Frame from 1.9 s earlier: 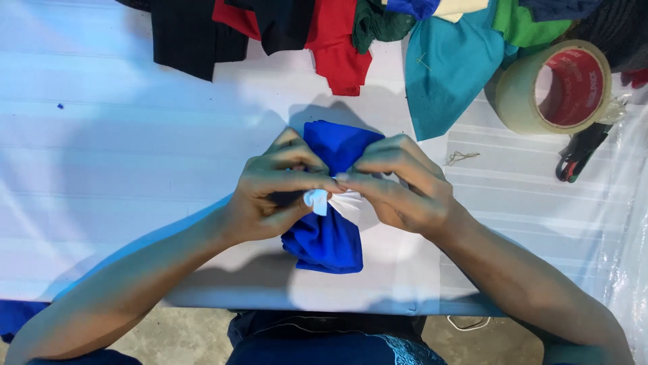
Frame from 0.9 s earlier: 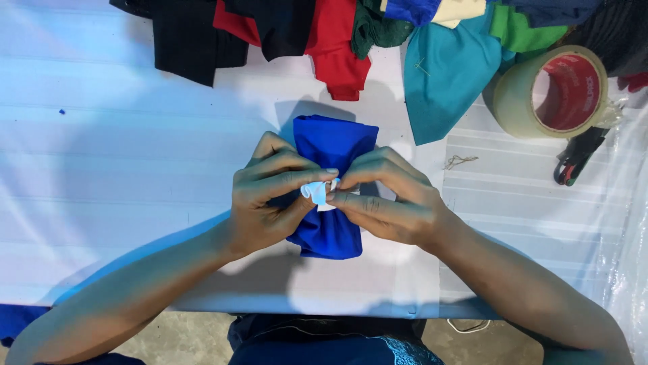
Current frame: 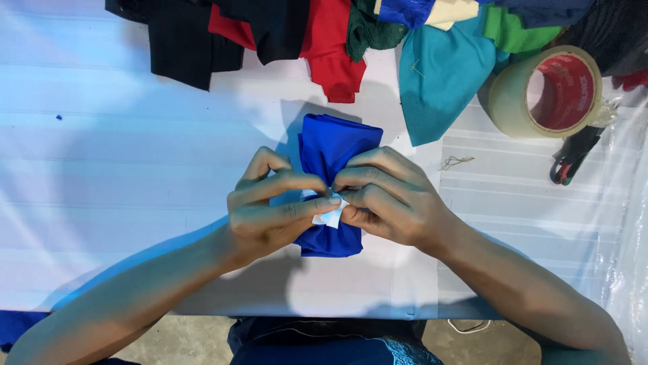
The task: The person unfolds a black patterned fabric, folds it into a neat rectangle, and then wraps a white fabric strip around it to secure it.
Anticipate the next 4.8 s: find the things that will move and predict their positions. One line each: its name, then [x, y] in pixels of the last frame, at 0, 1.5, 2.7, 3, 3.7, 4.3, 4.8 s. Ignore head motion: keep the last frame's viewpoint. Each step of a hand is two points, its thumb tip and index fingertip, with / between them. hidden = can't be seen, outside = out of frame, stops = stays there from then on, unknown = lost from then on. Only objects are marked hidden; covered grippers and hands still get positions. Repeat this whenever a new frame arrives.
blue fabric roll with white band: [334, 187] [345, 202] [344, 203] [309, 175] [318, 142] [314, 155] [317, 153]
left hand: [322, 207]/[338, 205] [336, 209]/[339, 212] [314, 261]/[328, 195] [275, 168]/[302, 129] [272, 133]/[250, 78] [331, 182]/[318, 107] [319, 231]/[302, 107]
right hand: [336, 194]/[346, 203] [359, 222]/[347, 201] [404, 207]/[357, 158] [342, 219]/[336, 173] [342, 182]/[363, 111] [323, 192]/[336, 112] [348, 197]/[357, 120]

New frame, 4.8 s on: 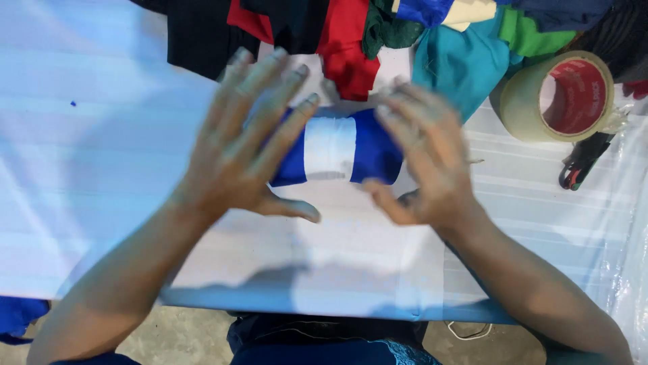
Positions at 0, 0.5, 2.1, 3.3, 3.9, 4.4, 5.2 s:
blue fabric roll with white band: [329, 148] [326, 147] [91, 37] [94, 30] stops
black patterned fabric: hidden hidden hidden outside [442, 49] [335, 142] [346, 176]
white fabric strip: hidden hidden hidden outside outside [402, 61] [350, 159]
left hand: [329, 226]/[315, 102] [338, 181]/[328, 112] [112, 17]/outside [366, 167]/[375, 117] [359, 160]/[369, 117] [242, 190]/[323, 89] [340, 191]/[338, 161]
right hand: [359, 192]/[370, 116] [341, 191]/[361, 107] [358, 146]/[369, 113] [350, 154]/[356, 122] outside [398, 116]/[432, 94] [362, 156]/[346, 136]

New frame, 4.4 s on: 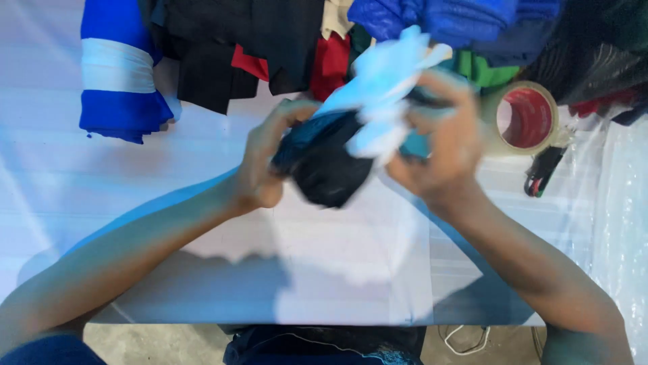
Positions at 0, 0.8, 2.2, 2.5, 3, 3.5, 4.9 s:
black patterned fabric: [332, 154] [341, 185] [349, 176] [343, 179] [338, 169] [340, 160] [347, 172]
white fabric strip: [383, 89] [344, 172] [352, 173] [350, 179] [347, 165] [354, 153] [496, 97]
left hand: [257, 194]/[319, 113] [336, 201]/[333, 174] [337, 189]/[342, 176] [336, 185]/[339, 177] [307, 176]/[305, 175] [311, 195]/[304, 195] [337, 189]/[342, 153]
right hand: [382, 133]/[409, 114] [354, 169]/[340, 151] [364, 234]/[348, 229] [356, 189]/[360, 180] [380, 150]/[382, 148] [401, 114]/[397, 120] [602, 97]/[574, 53]

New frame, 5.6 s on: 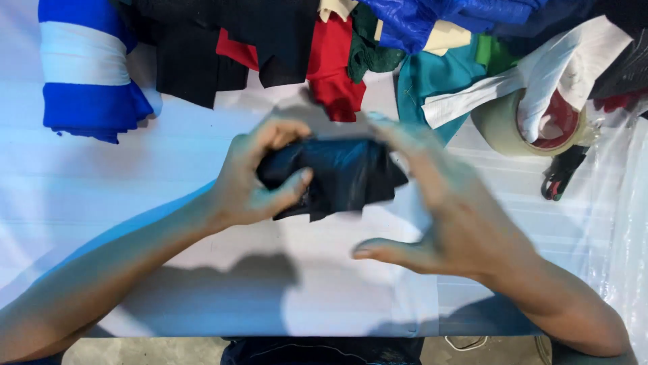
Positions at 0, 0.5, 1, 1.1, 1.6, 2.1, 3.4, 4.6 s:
black patterned fabric: [330, 176] [334, 163] [328, 167] [319, 178] [319, 178] [317, 194] [333, 191] [337, 197]
left hand: [308, 174]/[306, 138] [311, 164]/[279, 116] [198, 195]/[270, 192] [223, 169]/[264, 172] [305, 187]/[288, 179] [321, 357]/[272, 306] [303, 205]/[296, 214] [246, 254]/[246, 201]
right hand: [355, 259]/[374, 119] [390, 129]/[414, 156] [375, 242]/[369, 235] [393, 242]/[378, 234] [326, 258]/[327, 237] [371, 130]/[379, 98] [348, 162]/[354, 147] [398, 114]/[425, 94]

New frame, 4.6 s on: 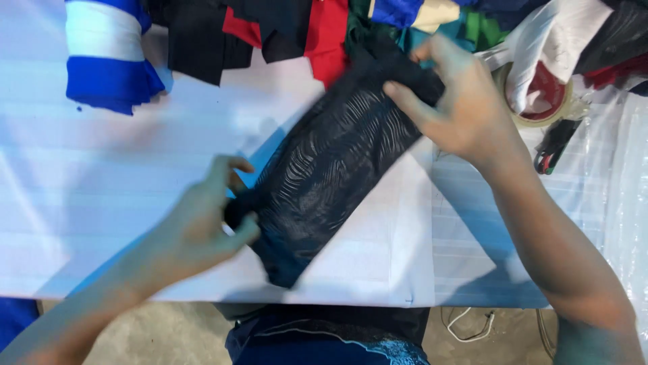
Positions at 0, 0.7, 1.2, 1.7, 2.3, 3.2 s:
black patterned fabric: [334, 160] [338, 168] [338, 168] [335, 201] [337, 203] [339, 166]
left hand: [250, 221]/[250, 173] [280, 174]/[272, 126] [258, 183]/[263, 166] [270, 303]/[278, 258] [242, 209]/[248, 194] [229, 29]/[206, 24]
right hand: [391, 86]/[416, 67] [408, 185]/[422, 139] [388, 182]/[405, 183] [392, 267]/[391, 252] [397, 221]/[394, 202] [448, 98]/[451, 87]

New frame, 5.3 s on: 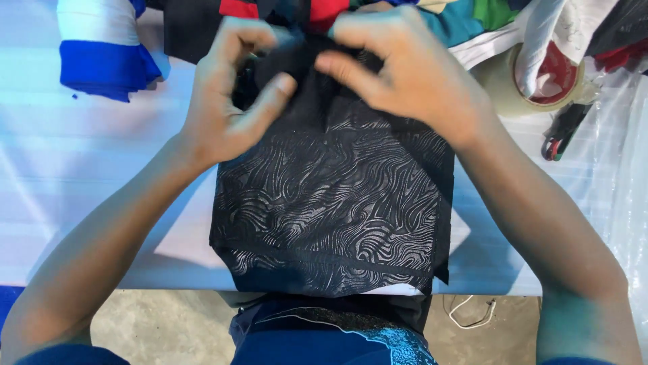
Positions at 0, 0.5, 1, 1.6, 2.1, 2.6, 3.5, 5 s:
black patterned fabric: [332, 172] [349, 149] [326, 101] [355, 144] [347, 155] [334, 150] [331, 163] [322, 165]
left hand: [289, 82]/[277, 49] [270, 165]/[242, 163] [181, 52]/[174, 54] [215, 63]/[197, 64] [242, 55]/[233, 22] [253, 247]/[257, 244] [209, 300]/[190, 287] [216, 48]/[209, 47]

